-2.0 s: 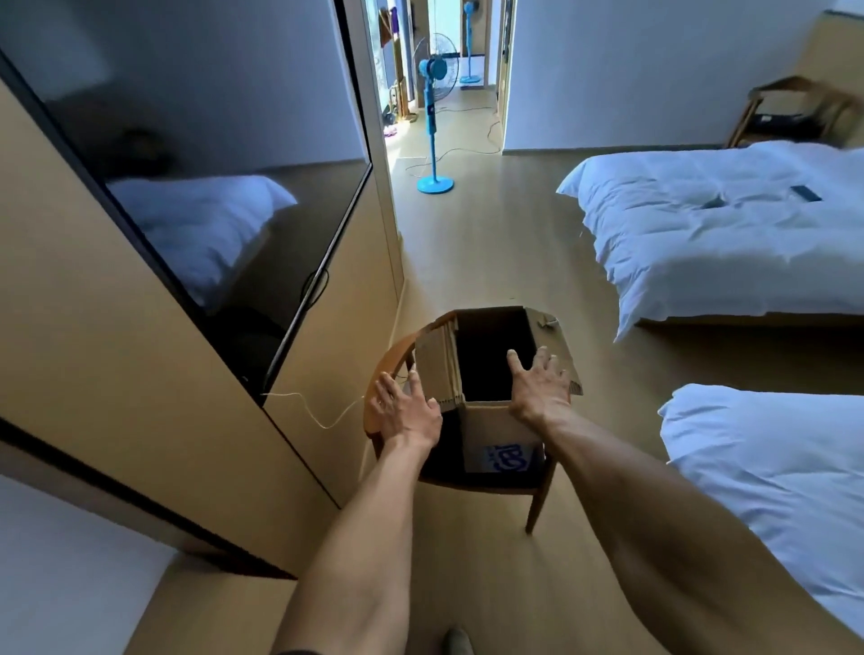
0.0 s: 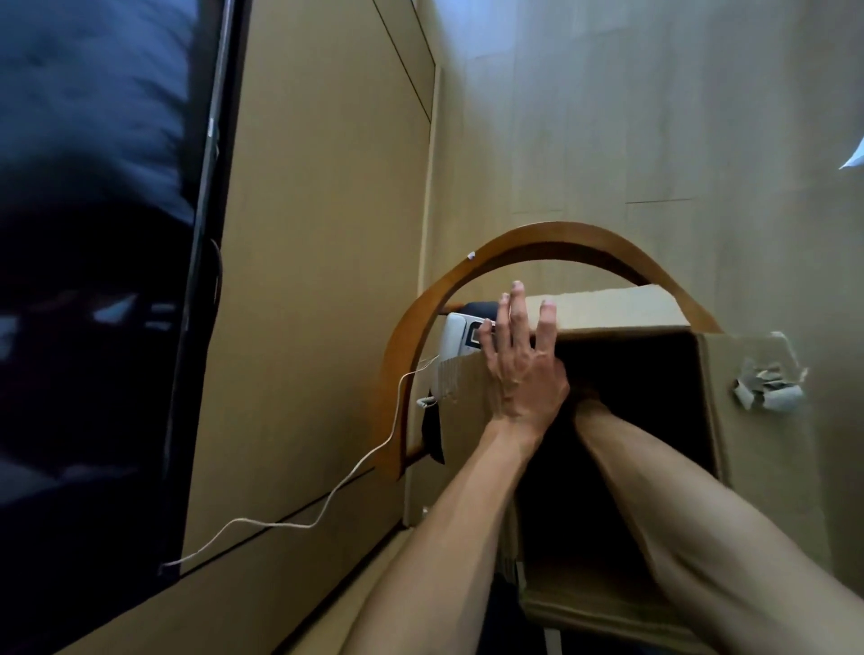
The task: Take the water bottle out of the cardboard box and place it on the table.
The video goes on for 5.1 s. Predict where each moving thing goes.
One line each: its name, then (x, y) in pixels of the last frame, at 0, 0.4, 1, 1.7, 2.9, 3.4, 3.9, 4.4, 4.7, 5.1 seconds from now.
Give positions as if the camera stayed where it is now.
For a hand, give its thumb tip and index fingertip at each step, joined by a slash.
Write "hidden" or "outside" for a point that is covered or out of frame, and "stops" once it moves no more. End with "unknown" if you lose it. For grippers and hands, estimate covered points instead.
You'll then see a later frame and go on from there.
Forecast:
clear water bottle with blue cap and label: hidden hidden hidden (487, 590) outside hidden outside outside outside outside
left hand: (559, 358)/(545, 305) (548, 356)/(536, 306) (525, 386)/(525, 321) (316, 638)/(312, 592) outside unknown

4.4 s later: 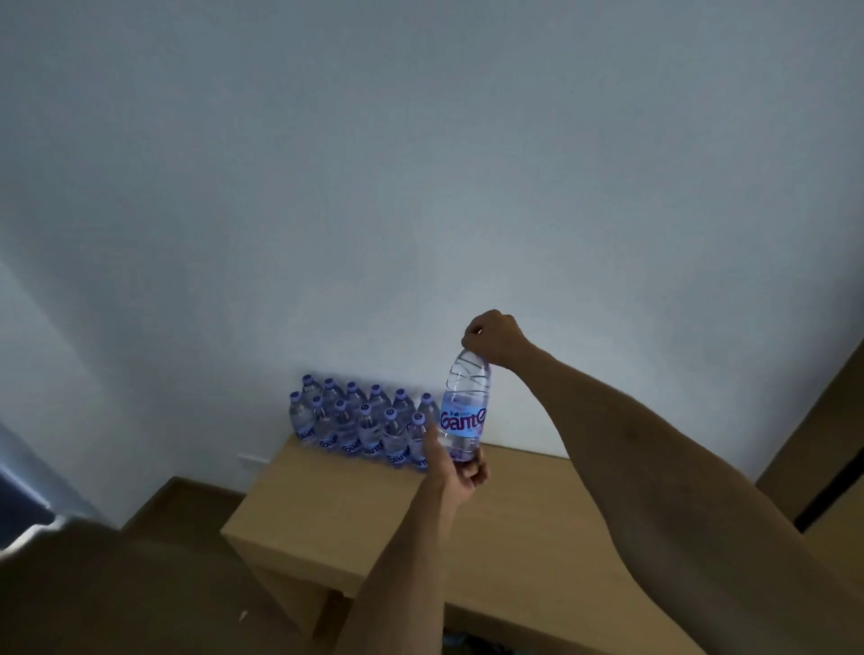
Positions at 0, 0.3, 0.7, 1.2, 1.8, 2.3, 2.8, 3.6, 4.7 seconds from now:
clear water bottle with blue cap and label: (464, 401) (479, 419) (456, 437) (446, 447) (448, 451) (448, 451) (448, 451) hidden hidden
left hand: (435, 417)/(478, 441) (438, 434)/(434, 449) (423, 412)/(428, 398) (411, 418)/(417, 408) (421, 405)/(420, 406) (439, 418)/(443, 418) (442, 421)/(447, 416) (603, 378)/(602, 376) outside
right hand: (470, 340)/(469, 346) (461, 386)/(467, 379) (449, 408)/(450, 400) (440, 414)/(441, 406) (433, 414)/(442, 406) (480, 394)/(483, 392) (475, 401)/(475, 396) (652, 396)/(650, 395) outside

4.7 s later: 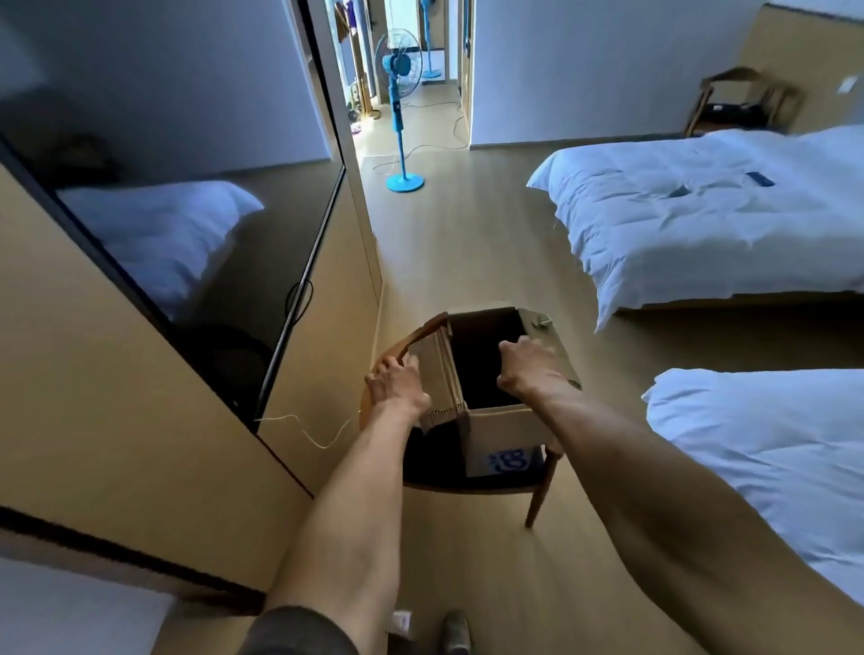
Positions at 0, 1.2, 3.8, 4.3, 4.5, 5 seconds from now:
clear water bottle with blue cap and label: hidden hidden hidden (499, 337) (488, 302) (429, 267)
left hand: (418, 389)/(410, 365) (488, 371)/(481, 361) (476, 389)/(470, 388) (476, 350)/(476, 338) (458, 335)/(451, 343) (418, 279)/(447, 288)
right hand: (506, 373)/(505, 360) (500, 377)/(503, 368) (490, 385)/(491, 389) (492, 326)/(498, 326) (488, 279)/(496, 279) (406, 211)/(419, 216)

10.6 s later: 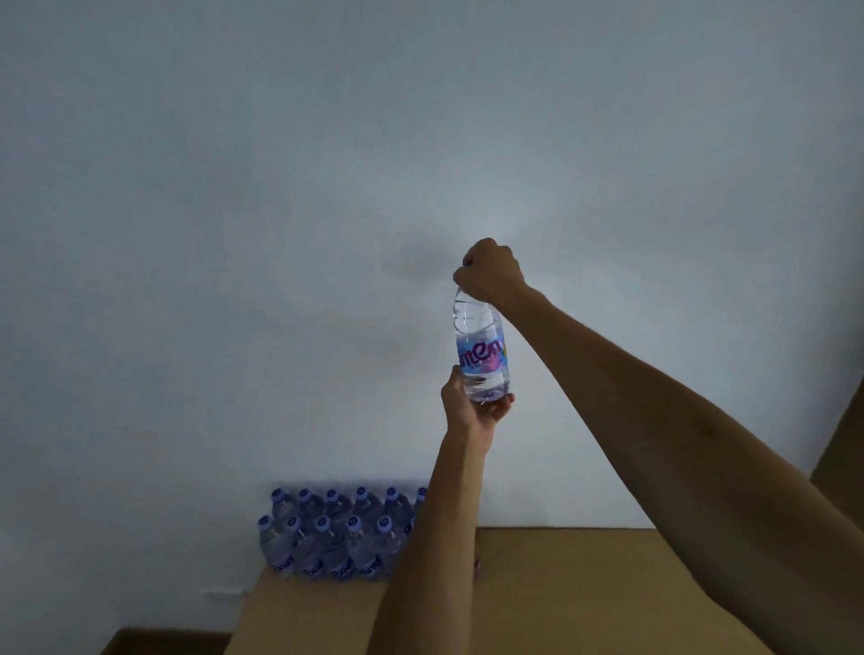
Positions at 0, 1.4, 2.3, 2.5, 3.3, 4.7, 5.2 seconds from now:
clear water bottle with blue cap and label: (481, 340) (485, 514) hidden hidden hidden (484, 507) (484, 507)
left hand: (467, 364)/(493, 366) (451, 488)/(453, 484) (375, 472)/(373, 466) (303, 484)/(291, 484) (301, 510)/(278, 486) (392, 508)/(398, 488) (364, 498)/(368, 478)
right hand: (467, 278)/(468, 273) (477, 483)/(476, 477) (453, 479)/(462, 484) (444, 482)/(453, 489) (442, 477)/(463, 487) (417, 498)/(420, 489) (422, 493)/(430, 485)

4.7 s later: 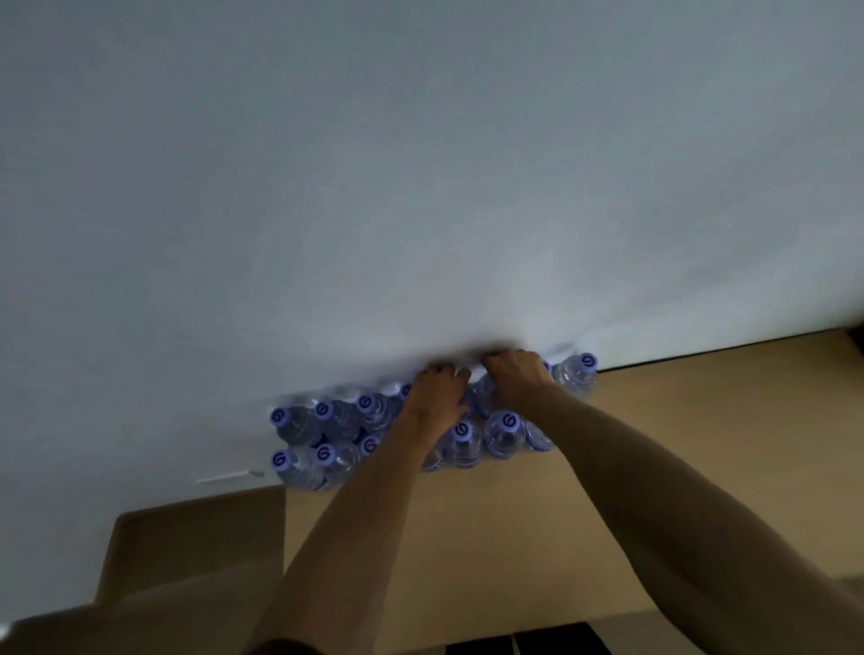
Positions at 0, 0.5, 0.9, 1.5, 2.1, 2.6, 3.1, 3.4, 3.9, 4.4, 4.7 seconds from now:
left hand: (461, 402)/(458, 373) (421, 401)/(414, 370) (465, 452)/(457, 402) (464, 445)/(463, 406) (442, 436)/(441, 416) (413, 467)/(401, 418) (291, 492)/(271, 441) (300, 482)/(273, 435) (339, 468)/(332, 420) (408, 451)/(402, 402) (536, 444)/(523, 396)
right hand: (497, 386)/(493, 371) (509, 382)/(513, 366) (496, 427)/(495, 404) (496, 413)/(492, 399) (550, 403)/(545, 397) (522, 416)/(512, 399) (368, 459)/(349, 434) (363, 445)/(360, 437) (356, 441)/(351, 432) (414, 400)/(428, 391) (530, 388)/(536, 366)

